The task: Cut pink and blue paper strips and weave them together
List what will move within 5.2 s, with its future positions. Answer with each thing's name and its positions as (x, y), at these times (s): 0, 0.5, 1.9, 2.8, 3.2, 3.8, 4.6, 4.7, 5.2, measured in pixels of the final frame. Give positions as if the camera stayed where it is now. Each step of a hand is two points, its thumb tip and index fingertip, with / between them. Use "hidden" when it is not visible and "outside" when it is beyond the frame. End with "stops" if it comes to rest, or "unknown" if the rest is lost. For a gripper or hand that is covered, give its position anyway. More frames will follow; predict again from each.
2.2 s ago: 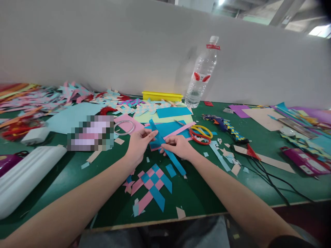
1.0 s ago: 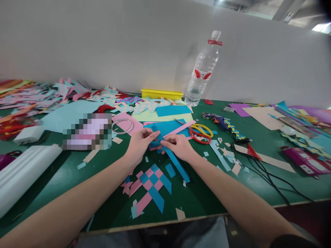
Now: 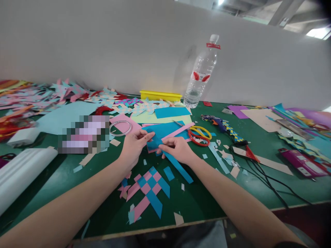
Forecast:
long blue paper strip: (172, 158) (173, 159) (175, 162) (175, 166) (177, 165) (175, 161) (171, 156) (171, 156) (165, 147)
left hand: (155, 133)/(150, 138) (151, 130)/(150, 131) (162, 145)/(155, 145) (162, 145)/(154, 147) (162, 141)/(155, 145) (157, 135)/(151, 142) (150, 130)/(147, 138) (150, 130)/(148, 138) (146, 127)/(145, 133)
right hand: (160, 147)/(160, 150) (160, 148)/(163, 151) (160, 150)/(164, 151) (158, 152)/(165, 152) (159, 151)/(167, 153) (158, 150)/(168, 152) (159, 150)/(167, 153) (159, 151)/(167, 153) (160, 152)/(164, 153)

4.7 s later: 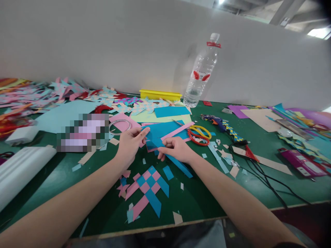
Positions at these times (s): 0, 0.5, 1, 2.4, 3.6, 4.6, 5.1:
long blue paper strip: (170, 155) (164, 146) (161, 140) (140, 124) (133, 125) (127, 129) (126, 128)
left hand: (150, 129)/(147, 137) (145, 126)/(145, 132) (157, 134)/(154, 138) (155, 132)/(151, 139) (153, 133)/(148, 141) (157, 137)/(154, 143) (154, 132)/(153, 137)
right hand: (158, 150)/(166, 152) (159, 151)/(163, 153) (160, 146)/(167, 147) (162, 143)/(162, 144) (165, 137)/(166, 143) stops

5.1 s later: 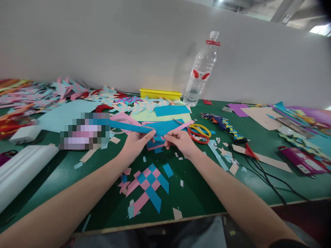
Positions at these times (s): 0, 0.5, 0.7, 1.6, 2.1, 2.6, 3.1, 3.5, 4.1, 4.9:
long blue paper strip: (127, 127) (142, 125) (151, 134) (158, 141) (158, 141) (159, 141) (159, 142) (158, 141) (147, 138) (148, 139)
scissors with red and yellow handles: (192, 130) (192, 130) (192, 130) (192, 130) (190, 129) (191, 129) (206, 114) (212, 113) (190, 127) (186, 140)
left hand: (154, 130)/(153, 135) (131, 120)/(118, 105) (134, 122)/(130, 108) (157, 142)/(164, 141) (159, 145)/(163, 136) (158, 145)/(163, 138) (158, 145)/(163, 138) (158, 144)/(162, 134) (153, 138)/(156, 136) (153, 139)/(157, 135)
right hand: (165, 135)/(167, 141) (175, 132)/(181, 136) (177, 132)/(184, 136) (200, 123)/(200, 120) (193, 134)/(197, 127) (195, 133)/(198, 125) (207, 121)/(211, 117) (206, 119)/(211, 117) (192, 137)/(194, 123) (192, 146)/(186, 136)

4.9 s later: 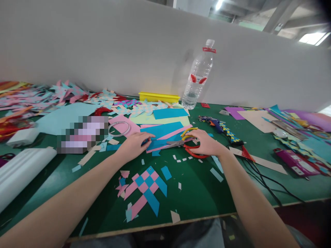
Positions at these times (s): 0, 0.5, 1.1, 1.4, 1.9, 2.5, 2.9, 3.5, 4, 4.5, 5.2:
long blue paper strip: (146, 142) (151, 144) (151, 146) (150, 146) (150, 146) (150, 146) (150, 145) (155, 144) (157, 145) (158, 145) (160, 143)
left hand: (152, 141)/(155, 138) (159, 153)/(166, 145) (161, 155)/(168, 145) (162, 156)/(169, 144) (163, 157)/(171, 142) (163, 158)/(170, 142) (165, 155)/(169, 141) (150, 145)/(166, 140) (151, 145)/(166, 140) (151, 145)/(165, 140) (161, 156)/(169, 143)

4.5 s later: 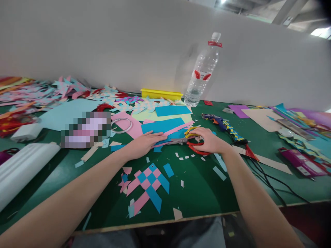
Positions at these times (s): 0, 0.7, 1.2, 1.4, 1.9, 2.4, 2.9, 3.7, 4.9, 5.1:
left hand: (153, 142)/(167, 138) (163, 153)/(172, 141) (163, 155)/(171, 138) unknown
right hand: (194, 147)/(187, 137) (195, 146)/(188, 136) (192, 148)/(185, 137) (193, 148)/(185, 138) (192, 148)/(185, 138) (192, 148)/(185, 138) (189, 148)/(184, 139) (187, 148)/(182, 139) stops

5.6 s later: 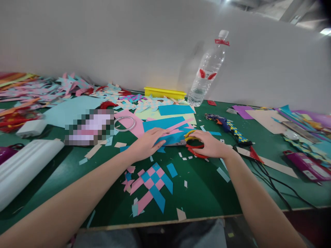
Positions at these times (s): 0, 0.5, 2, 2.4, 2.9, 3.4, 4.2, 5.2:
left hand: (166, 141)/(171, 133) (162, 146)/(166, 141) (159, 142)/(172, 140) (158, 142)/(172, 139) (159, 141)/(172, 139) (164, 142)/(172, 138) (165, 142)/(173, 140) (159, 147)/(163, 139)

